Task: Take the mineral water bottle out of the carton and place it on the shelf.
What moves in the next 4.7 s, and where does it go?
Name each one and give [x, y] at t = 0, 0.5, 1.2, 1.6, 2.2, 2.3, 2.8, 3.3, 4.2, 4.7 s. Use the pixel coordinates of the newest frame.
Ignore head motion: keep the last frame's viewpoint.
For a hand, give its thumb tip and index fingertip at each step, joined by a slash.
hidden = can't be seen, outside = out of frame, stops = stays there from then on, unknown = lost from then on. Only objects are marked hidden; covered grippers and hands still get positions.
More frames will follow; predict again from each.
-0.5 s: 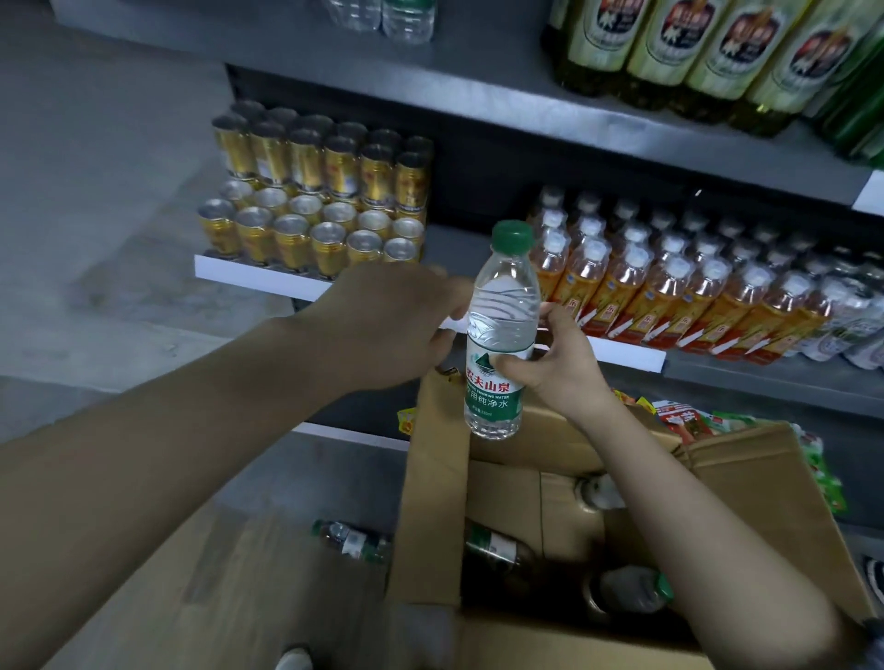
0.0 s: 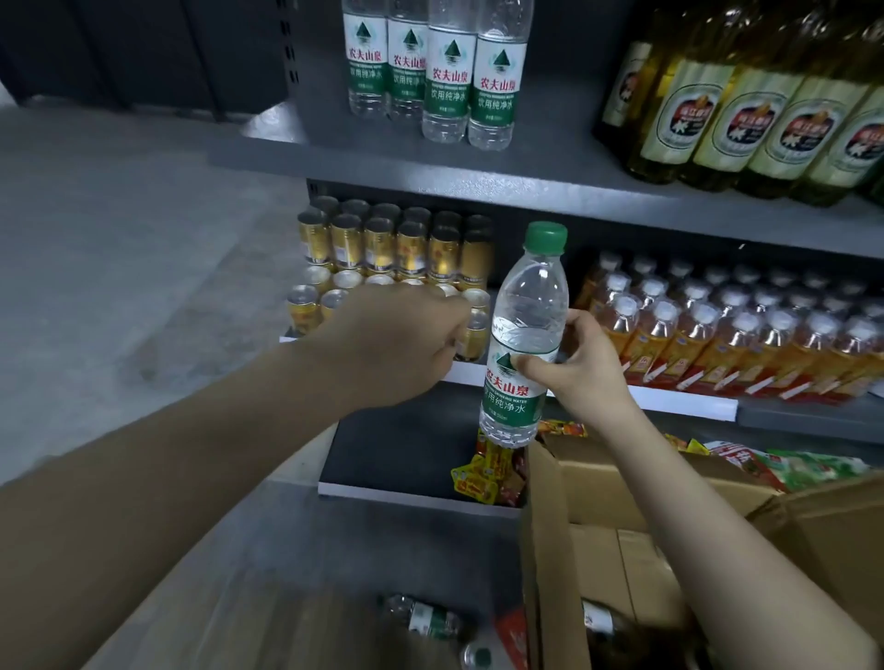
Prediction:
clear water bottle with green cap: [525, 338] [503, 214] [465, 55] [409, 11] [390, 26] stops
left hand: [446, 340]/[435, 348] [412, 227]/[413, 222] [385, 124]/[388, 109] [356, 79]/[354, 65] [359, 78]/[368, 60] [360, 78]/[370, 58] [365, 71]/[380, 35] [361, 75]/[372, 39] [384, 111]/[358, 79] [390, 117]/[366, 82]
right hand: [512, 357]/[540, 316] [494, 242]/[519, 201] [455, 88]/[476, 47] [403, 39]/[423, 3] [387, 58]/[404, 21] [385, 58]/[399, 19] [413, 76]/[413, 17] [423, 81]/[410, 24] [434, 101]/[417, 79] [464, 132]/[450, 122]

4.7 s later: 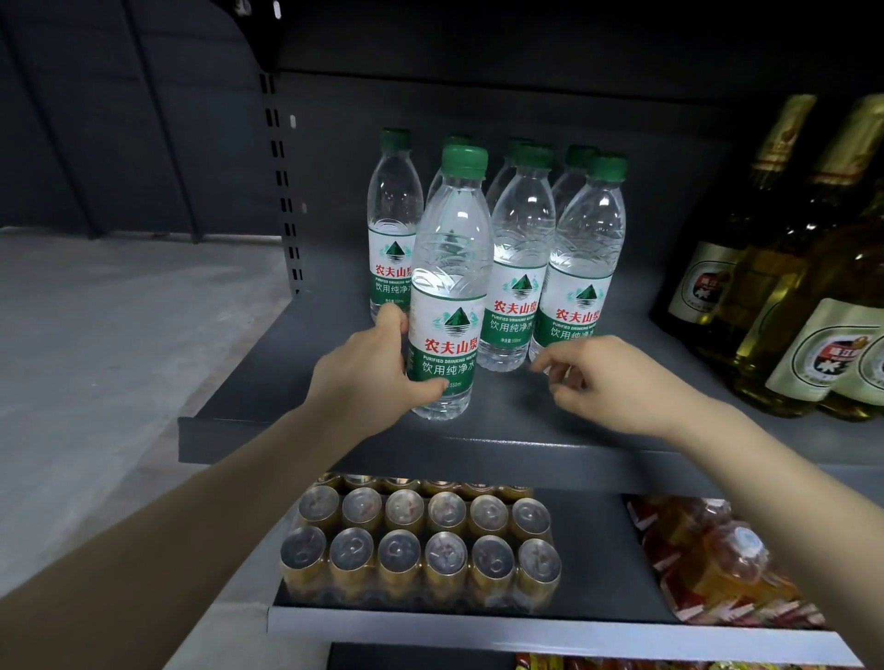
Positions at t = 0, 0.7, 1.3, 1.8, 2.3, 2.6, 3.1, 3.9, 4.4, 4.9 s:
clear water bottle with green cap: [450, 286] [457, 273] [454, 261] [452, 257] [446, 269] stops
left hand: [451, 378]/[411, 329] [463, 363]/[422, 327] [460, 349]/[423, 317] [455, 341]/[417, 319] [463, 368]/[457, 348] [499, 408]/[493, 387] [522, 508]/[517, 479] outside outside outside
right hand: [552, 389]/[526, 369] [571, 397]/[542, 378] [565, 391]/[537, 374] [560, 390]/[533, 373] [588, 410]/[556, 391] [628, 451]/[591, 431] [672, 541]/[620, 507] outside outside outside

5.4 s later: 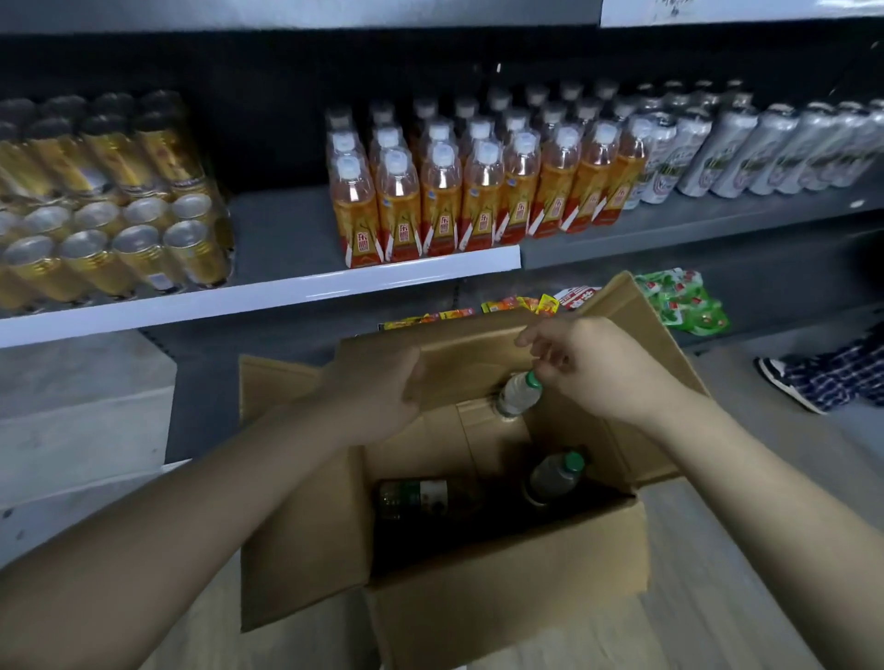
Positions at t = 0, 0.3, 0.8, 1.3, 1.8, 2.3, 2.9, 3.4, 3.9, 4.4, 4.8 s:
clear water bottle with green cap: [432, 497] [432, 497] [432, 497] [432, 497] [447, 494] [449, 500] [458, 498] [451, 475] [422, 440] [379, 360] [242, 280]
left hand: [417, 396]/[420, 368] [441, 429]/[445, 401] [448, 456]/[455, 420] [446, 476]/[449, 452] [447, 495]/[452, 467] [449, 505]/[453, 477] [454, 518]/[463, 482] [454, 496]/[455, 457] [443, 455]/[424, 410] [399, 371]/[355, 324] [288, 310]/[216, 245]
right hand: [535, 361]/[513, 339] [544, 389]/[528, 367] [534, 416]/[520, 398] [513, 423]/[504, 407] [503, 417]/[493, 400] [503, 418]/[493, 401] [516, 400]/[504, 385] [534, 360]/[518, 345] [537, 314]/[516, 297] [519, 243]/[488, 224] [414, 208]/[384, 187]

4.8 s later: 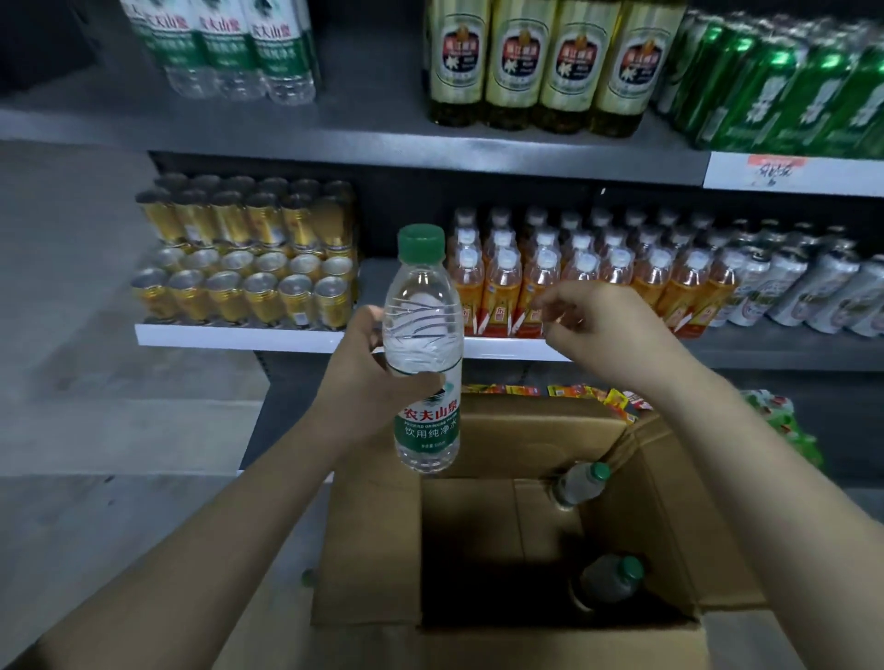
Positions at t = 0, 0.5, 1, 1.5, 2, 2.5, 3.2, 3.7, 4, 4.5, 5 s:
clear water bottle with green cap: [424, 351] [219, 235] [49, 143] outside outside outside outside outside outside outside outside
left hand: [442, 375]/[412, 325] [271, 279]/[230, 217] [134, 197]/[73, 131] [100, 49]/outside outside outside outside [144, 63]/[117, 8] [149, 72]/[126, 15] [119, 69]/[92, 8] [114, 72]/[71, 2]
right hand: [546, 320]/[524, 301] [404, 252]/[388, 234] [277, 200]/[264, 180] [260, 125]/[248, 110] [252, 100]/[245, 92] [244, 76]/[236, 70] [230, 77]/[221, 67] [173, 83]/[185, 59] [178, 90]/[186, 61] [144, 83]/[154, 58] [125, 72]/[140, 52]

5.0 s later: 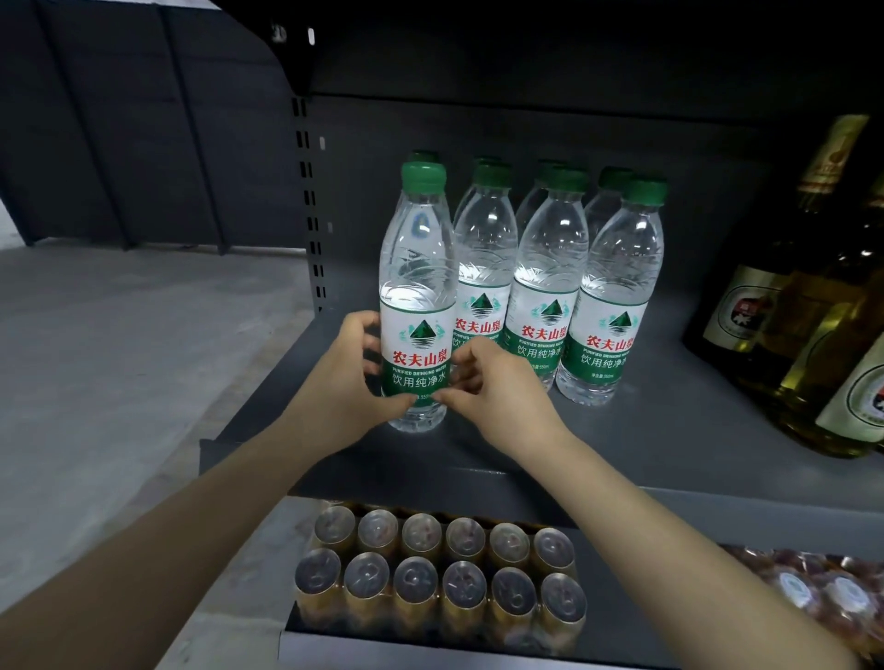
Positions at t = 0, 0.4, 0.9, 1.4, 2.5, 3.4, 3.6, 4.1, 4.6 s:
clear water bottle with green cap: [417, 298] [417, 294] [420, 285] [416, 275] stops
left hand: [422, 395]/[396, 321] [422, 389]/[393, 312] [422, 374]/[398, 308] [415, 358]/[392, 304] [440, 409]/[443, 395] outside/[592, 651] outside outside unknown
right hand: [432, 393]/[449, 364] [454, 412]/[452, 378] [481, 424]/[476, 399] [498, 421]/[492, 397] [560, 447]/[551, 424] outside/[714, 650] outside outside unknown

